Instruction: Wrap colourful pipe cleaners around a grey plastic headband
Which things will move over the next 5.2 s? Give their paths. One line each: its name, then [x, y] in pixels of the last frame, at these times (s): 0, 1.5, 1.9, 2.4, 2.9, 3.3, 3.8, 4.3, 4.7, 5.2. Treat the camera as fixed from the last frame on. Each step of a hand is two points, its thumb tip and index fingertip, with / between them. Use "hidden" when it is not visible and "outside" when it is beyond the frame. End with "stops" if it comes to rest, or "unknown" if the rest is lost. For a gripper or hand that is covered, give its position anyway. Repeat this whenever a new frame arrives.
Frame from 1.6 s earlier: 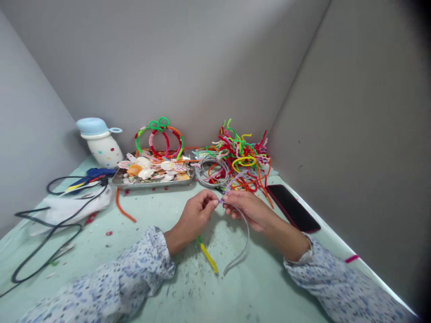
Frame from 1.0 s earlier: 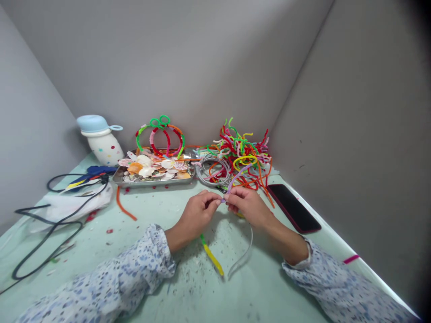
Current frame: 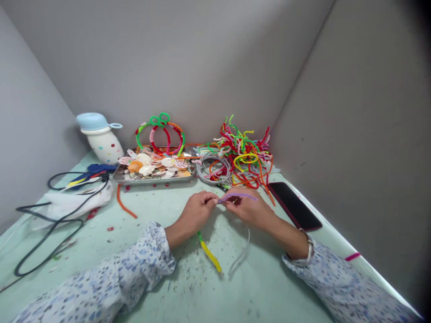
light purple pipe cleaner: [236, 195] [238, 226] [237, 228] [236, 231] stops
left hand: [216, 201]/[222, 204] [220, 205]/[226, 208] stops

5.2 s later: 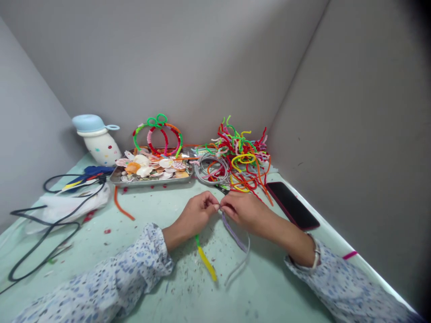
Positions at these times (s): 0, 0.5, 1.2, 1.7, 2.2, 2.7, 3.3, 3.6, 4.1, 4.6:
partly wrapped grey plastic headband: [249, 238] [251, 237] [249, 212] [250, 213] [243, 213] [245, 217] [245, 222] stops
light purple pipe cleaner: [232, 232] [232, 231] [232, 216] [228, 199] [226, 206] [224, 204] [224, 182] stops
left hand: [220, 206]/[218, 208] [221, 205]/[218, 207] [218, 197]/[216, 199] [221, 198]/[219, 201] [223, 206]/[222, 209] [222, 203]/[219, 205] [217, 199]/[217, 201] stops
right hand: [224, 208]/[223, 210] [225, 204]/[224, 208] [221, 201]/[220, 200] [225, 201]/[223, 202] [229, 206]/[224, 208] [231, 200]/[225, 198] [221, 198]/[221, 202] [222, 200]/[221, 201] stops

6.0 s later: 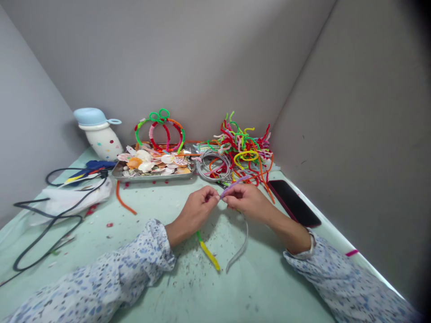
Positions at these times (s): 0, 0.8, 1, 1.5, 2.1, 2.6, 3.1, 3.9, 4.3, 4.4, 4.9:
partly wrapped grey plastic headband: [246, 225] [245, 227] [244, 226] [243, 230] [242, 208] [246, 210] [246, 211] [244, 205] [243, 207] [243, 208] [248, 213]
light purple pipe cleaner: [234, 185] [230, 186] [230, 189] [235, 207] [219, 185] [221, 187] [226, 203] [221, 190] [227, 213] [228, 217] [232, 216]
right hand: [226, 200]/[222, 200] [225, 203]/[221, 202] [225, 204]/[220, 203] [225, 207]/[219, 206] [227, 193]/[224, 191] [222, 199]/[220, 196] [224, 200]/[221, 202] [224, 201]/[220, 195] [225, 202]/[221, 202] [226, 203]/[221, 203] [225, 201]/[221, 196]

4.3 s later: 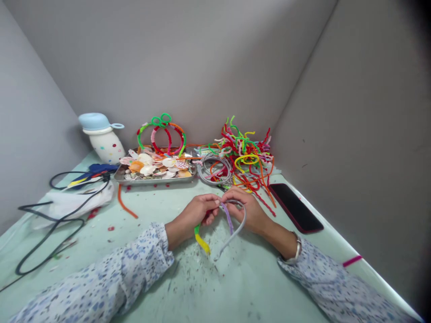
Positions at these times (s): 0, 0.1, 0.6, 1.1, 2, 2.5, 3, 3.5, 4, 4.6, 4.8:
partly wrapped grey plastic headband: [244, 209] [244, 210] [249, 215] [257, 225] [263, 232] [260, 240] [264, 243] [265, 244] [262, 242] [251, 216] [251, 217]
light purple pipe cleaner: [228, 215] [228, 219] [232, 218] [235, 214] [227, 201] [224, 199] [226, 200] [226, 200] [226, 200] [228, 194] [228, 187]
right hand: [226, 204]/[221, 204] [226, 205]/[221, 205] [226, 203]/[222, 197] [229, 193]/[229, 195] [229, 199]/[227, 203] [229, 200]/[227, 203] [230, 201]/[231, 203] [233, 201]/[235, 204] [232, 200]/[232, 199] [227, 192]/[228, 203] [226, 194]/[228, 202]

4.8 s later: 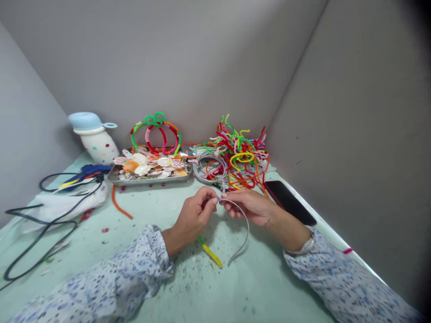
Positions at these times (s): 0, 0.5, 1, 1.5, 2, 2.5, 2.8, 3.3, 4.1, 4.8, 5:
partly wrapped grey plastic headband: [246, 218] [247, 221] [246, 221] [246, 221] [245, 223] [241, 227] [239, 229] [239, 228] [240, 231] stops
light purple pipe cleaner: [224, 188] [223, 182] [225, 180] [228, 178] [226, 189] [221, 201] [220, 208] [216, 204] [220, 209] [226, 212] [226, 213]
left hand: [217, 200]/[218, 203] [217, 202]/[218, 205] [217, 201]/[217, 205] [217, 199]/[217, 204] [217, 199]/[216, 203] [217, 203]/[214, 207] [216, 206]/[213, 209] [213, 207]/[211, 211] [214, 208]/[214, 212] [216, 206]/[213, 214] [216, 208]/[217, 212]
right hand: [222, 196]/[224, 203] [221, 198]/[221, 204] [222, 199]/[222, 203] [221, 197]/[222, 202] [223, 198]/[222, 202] [222, 207]/[220, 207] stops

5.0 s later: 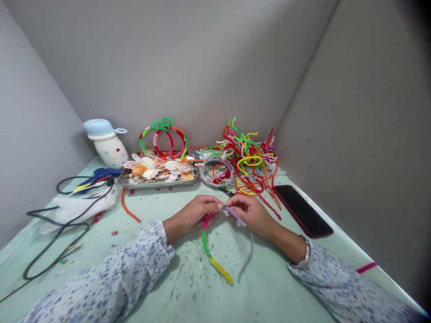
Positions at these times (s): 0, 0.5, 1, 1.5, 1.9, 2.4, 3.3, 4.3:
light purple pipe cleaner: [233, 214] [229, 211] [231, 220] [231, 225] [231, 229] [232, 228] [229, 230] [228, 228]
left hand: [223, 209]/[225, 213] [220, 205]/[221, 209] [225, 210]/[219, 217] [225, 211]/[217, 218] [223, 212]/[216, 218] [223, 210]/[217, 219] [224, 210]/[220, 215] [223, 209]/[221, 213]

